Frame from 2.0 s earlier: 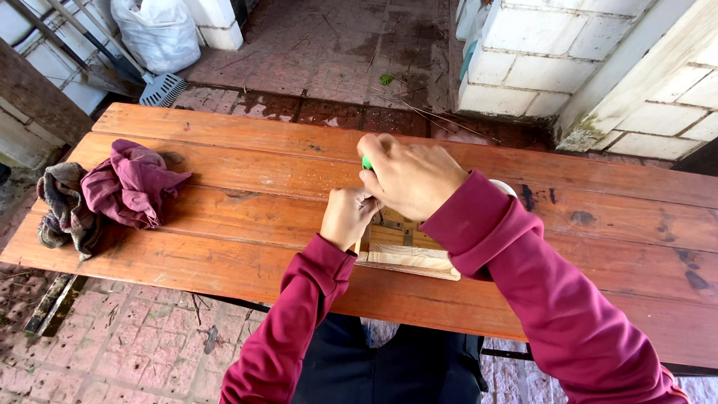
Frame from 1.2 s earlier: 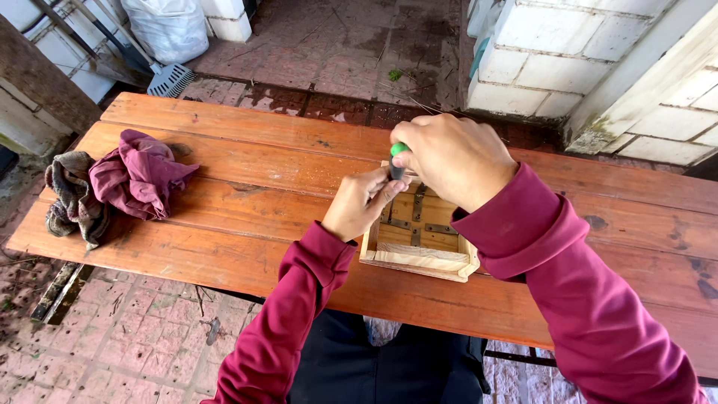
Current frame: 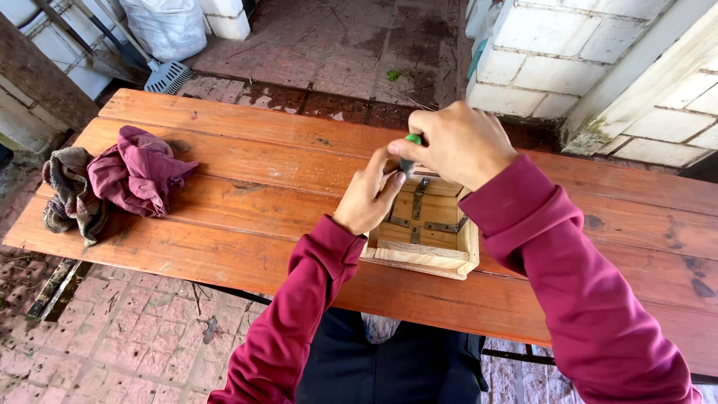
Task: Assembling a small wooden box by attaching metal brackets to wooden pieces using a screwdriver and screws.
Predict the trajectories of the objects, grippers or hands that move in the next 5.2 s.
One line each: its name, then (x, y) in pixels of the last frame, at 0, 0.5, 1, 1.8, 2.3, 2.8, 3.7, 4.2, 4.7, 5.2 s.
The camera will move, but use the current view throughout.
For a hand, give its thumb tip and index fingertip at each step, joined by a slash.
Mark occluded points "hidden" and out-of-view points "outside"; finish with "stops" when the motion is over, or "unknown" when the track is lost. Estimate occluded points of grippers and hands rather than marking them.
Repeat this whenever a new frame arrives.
green and black screwdriver: (407, 164) (410, 170) (404, 167) (413, 166) (408, 168) (405, 174) (401, 171) (406, 161) (403, 162) (385, 168)
left hand: (403, 175)/(408, 146) (406, 180)/(410, 143) (398, 180)/(404, 148) (415, 176)/(414, 163) (419, 183)/(409, 165) (402, 188)/(409, 172) (397, 183)/(404, 170) (407, 172)/(401, 156) (403, 172)/(403, 160) (383, 174)/(386, 160)
right hand: (394, 143)/(423, 149) (402, 155)/(417, 155) (403, 153)/(411, 145) (396, 146)/(437, 158) (397, 153)/(426, 152) (394, 152)/(407, 143) (390, 148)/(405, 131) (399, 145)/(417, 143) (393, 141)/(420, 145) (403, 161)/(411, 140)

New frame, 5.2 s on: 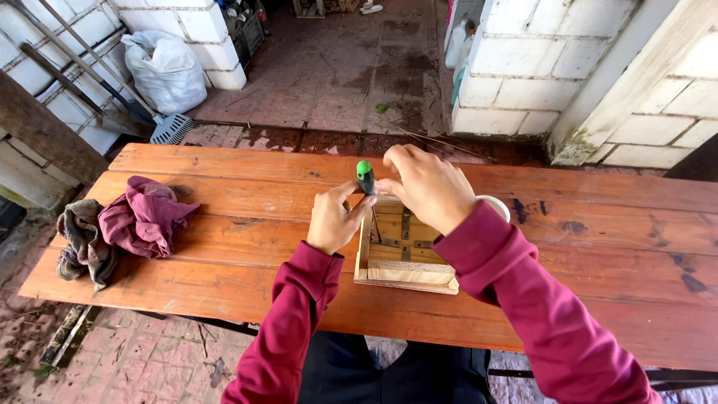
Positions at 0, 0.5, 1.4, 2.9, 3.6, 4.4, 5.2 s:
green and black screwdriver: (369, 193) (379, 189) (375, 195) (479, 265) stops
left hand: (368, 199)/(370, 186) (387, 197)/(378, 189) (383, 205)/(391, 199) (361, 247)/(365, 225) (361, 247)/(365, 227) (393, 288)/(360, 225) (389, 288)/(359, 229)
right hand: (381, 185)/(388, 166) (384, 179)/(371, 172) (371, 182)/(380, 174) (475, 272)/(488, 276) (478, 271)/(496, 272) (429, 283)/(466, 249) (431, 284)/(462, 252)

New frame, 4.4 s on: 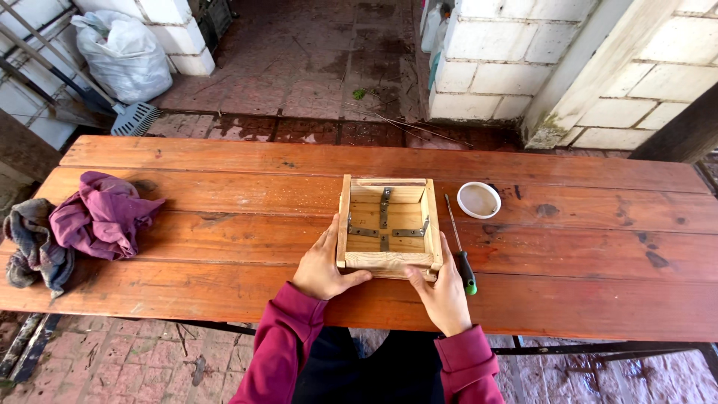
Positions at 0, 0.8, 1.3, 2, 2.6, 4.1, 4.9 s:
left hand: (371, 275)/(336, 213) (367, 276)/(336, 217) (366, 276)/(335, 216) (370, 264)/(337, 207) (366, 256)/(336, 212) (373, 272)/(337, 214) (350, 278)/(332, 251)
right hand: (406, 269)/(443, 233) (409, 270)/(439, 236) (413, 271)/(442, 235) (417, 262)/(447, 222) (424, 268)/(441, 228) (408, 264)/(442, 228) (411, 285)/(441, 261)

